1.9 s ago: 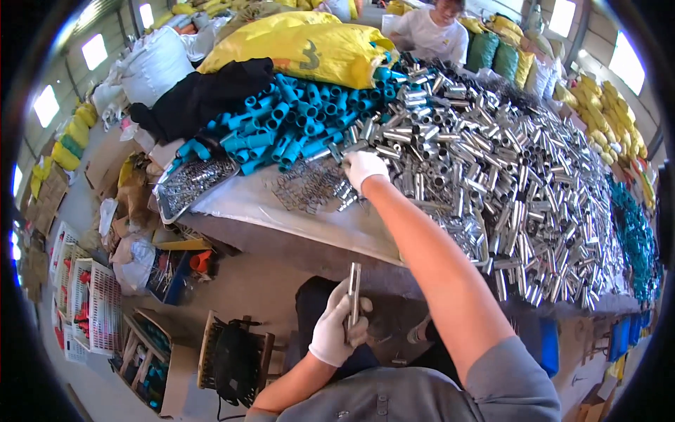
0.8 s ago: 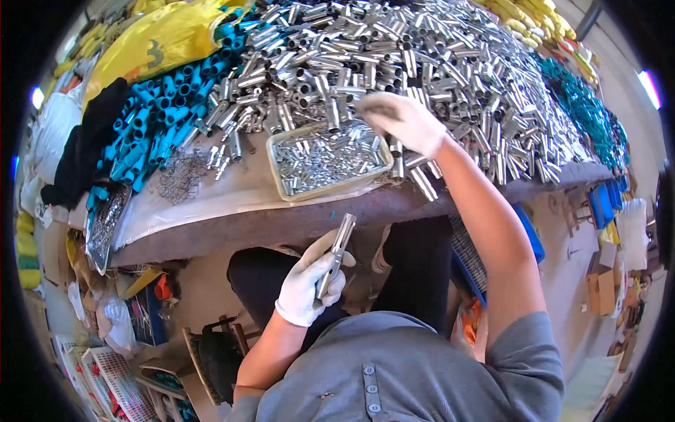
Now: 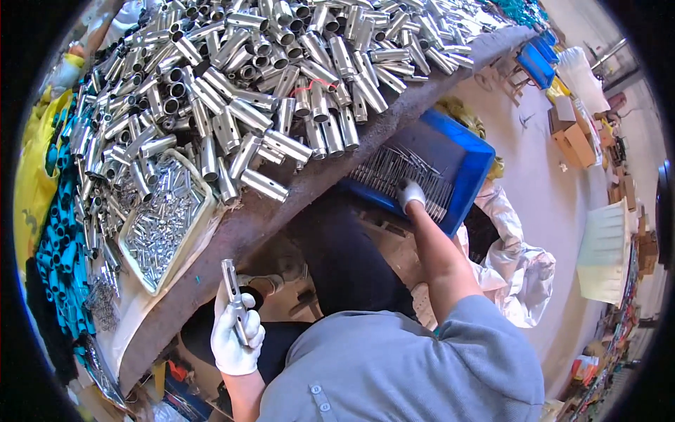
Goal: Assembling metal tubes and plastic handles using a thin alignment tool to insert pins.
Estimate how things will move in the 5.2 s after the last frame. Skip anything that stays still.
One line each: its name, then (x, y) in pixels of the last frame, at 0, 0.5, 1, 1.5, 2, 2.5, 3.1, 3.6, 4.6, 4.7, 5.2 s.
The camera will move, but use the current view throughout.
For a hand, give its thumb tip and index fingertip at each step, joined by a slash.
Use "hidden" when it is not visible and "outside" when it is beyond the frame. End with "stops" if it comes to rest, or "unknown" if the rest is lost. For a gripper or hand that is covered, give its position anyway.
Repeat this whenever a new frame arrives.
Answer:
slotted steel tube: (235, 302) (243, 297) (262, 308) (261, 331) (261, 339) (277, 332) (270, 327) (235, 332) (222, 336) (226, 336) (197, 332)
thin metal rod: hidden hidden (335, 231) (272, 283) (281, 299) (291, 291) hidden hidden hidden hidden hidden
left hand: (226, 305)/(227, 277) (234, 301)/(233, 272) (248, 310)/(265, 279) (250, 334)/(268, 309) (250, 342)/(272, 318) (271, 334)/(283, 304) (259, 329)/(277, 304) (226, 333)/(229, 313) (214, 345)/(225, 323) (220, 342)/(226, 323) (193, 334)/(198, 324)
right hand: (396, 187)/(399, 182) (395, 183)/(399, 181) (362, 215)/(346, 212) (285, 286)/(270, 284) (289, 293)/(279, 285) (296, 310)/(290, 294) (274, 297)/(267, 297) (210, 250)/(197, 240) (210, 296)/(204, 298) (215, 318)/(210, 317) (79, 212)/(83, 208)

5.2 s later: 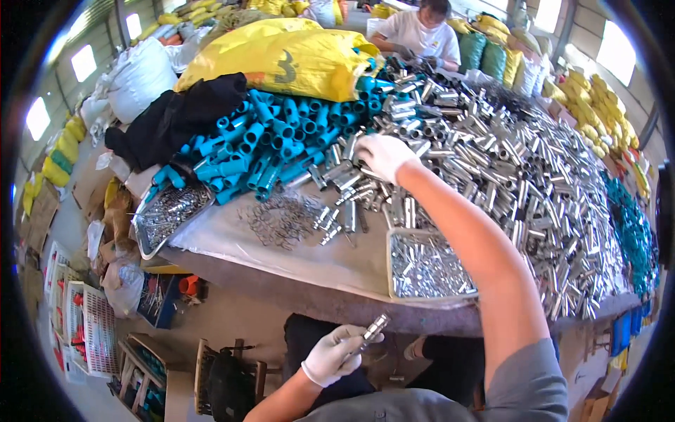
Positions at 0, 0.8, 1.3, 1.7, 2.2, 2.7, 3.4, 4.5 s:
slotted steel tube: (363, 340) (339, 333) (375, 374) (376, 376) (395, 389) (398, 391) (380, 360) hidden
teal plastic handle: hidden (379, 174) (443, 345) (448, 356) (425, 380) (416, 385) (397, 343) (407, 343)
left hand: (358, 338)/(370, 336) (331, 332)/(337, 334) (375, 373)/(380, 361) (375, 375)/(375, 370) (398, 370)/(412, 378) (406, 371)/(413, 379) (387, 348)/(398, 337) (403, 358)/(404, 340)
right hand: (360, 153)/(358, 154) (391, 187)/(385, 168) (455, 356)/(442, 334) (460, 364)/(451, 350) (440, 362)/(434, 365) (434, 363)/(426, 369) (427, 284)/(424, 276) (416, 355)/(411, 336)

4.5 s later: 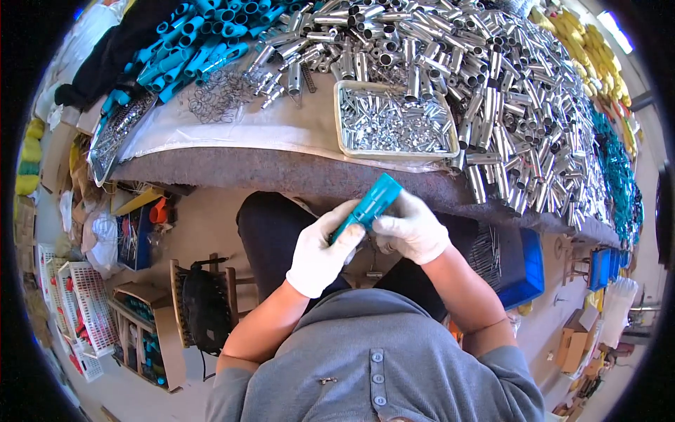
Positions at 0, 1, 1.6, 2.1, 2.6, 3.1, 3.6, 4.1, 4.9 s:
slotted steel tube: hidden (325, 255) (347, 241) (357, 239) (351, 237) (345, 236) (350, 246) (357, 251) (353, 245)
teal plastic handle: (366, 209) (329, 212) (346, 194) (365, 198) (366, 195) (343, 197) (356, 190) (363, 197) (356, 195)
left hand: (362, 227)/(364, 209) (320, 211)/(333, 214) (328, 191)/(352, 196) (357, 199)/(366, 196) (375, 211)/(363, 189) (337, 190)/(347, 192) (338, 184)/(367, 188) (345, 188)/(383, 176) (332, 189)/(367, 200)
right hand: (377, 222)/(371, 202) (389, 141)/(393, 133) (389, 161)/(388, 154) (374, 208)/(376, 203) (375, 206)/(377, 205) (397, 138)/(400, 137) (373, 197)/(380, 185) (383, 207)/(376, 201) (385, 200)/(373, 196)

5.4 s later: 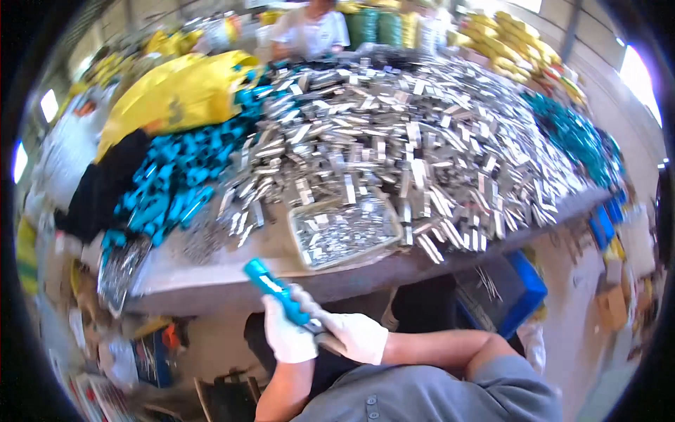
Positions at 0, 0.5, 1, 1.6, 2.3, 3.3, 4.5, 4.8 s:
slotted steel tube: (309, 322) (320, 321) (355, 316) (351, 316) (375, 323) hidden hidden hidden
teal plastic handle: (276, 291) (301, 278) (339, 276) (341, 280) (375, 290) (368, 281) (338, 291) (369, 295)
black plastic sleeve: hidden hidden hidden hidden hidden (417, 186) (338, 291) (369, 294)
left hand: (259, 294)/(289, 287) (283, 280)/(313, 272) (324, 277)/(349, 273) (335, 280)/(348, 277) (372, 292)/(378, 290) (374, 296)/(362, 284) (353, 299)/(347, 293) (382, 307)/(372, 298)
right hand: (317, 339)/(312, 315) (484, 213)/(484, 207) (418, 153)/(420, 150) (405, 154)/(419, 153) (418, 157)/(411, 163) (430, 194)/(409, 175) (401, 189)/(396, 188) (389, 189)/(400, 186)

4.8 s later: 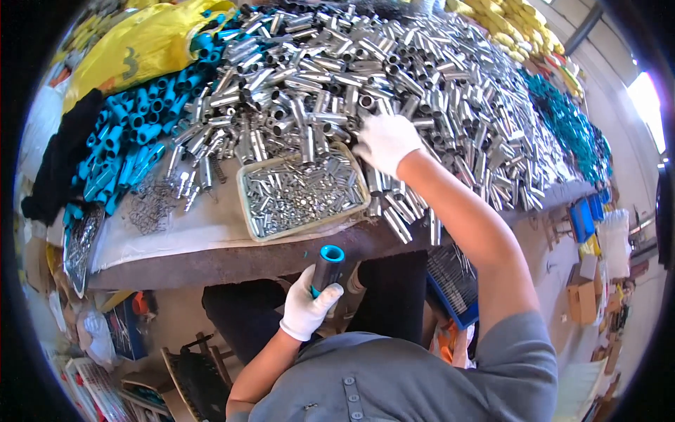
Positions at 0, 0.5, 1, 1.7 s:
slotted steel tube: hidden (352, 306) (344, 310) (334, 312)
teal plastic handle: (327, 272) (360, 259) (342, 267) (332, 269)
black plastic sleeve: (327, 271) (360, 257) (342, 263) (332, 266)
left hand: (340, 289)/(330, 274) (370, 270)/(369, 265) (352, 274)/(351, 269) (345, 279)/(341, 273)
right hand: (359, 149)/(372, 146) (396, 233)/(413, 215) (397, 234)/(401, 221) (355, 149)/(355, 152)

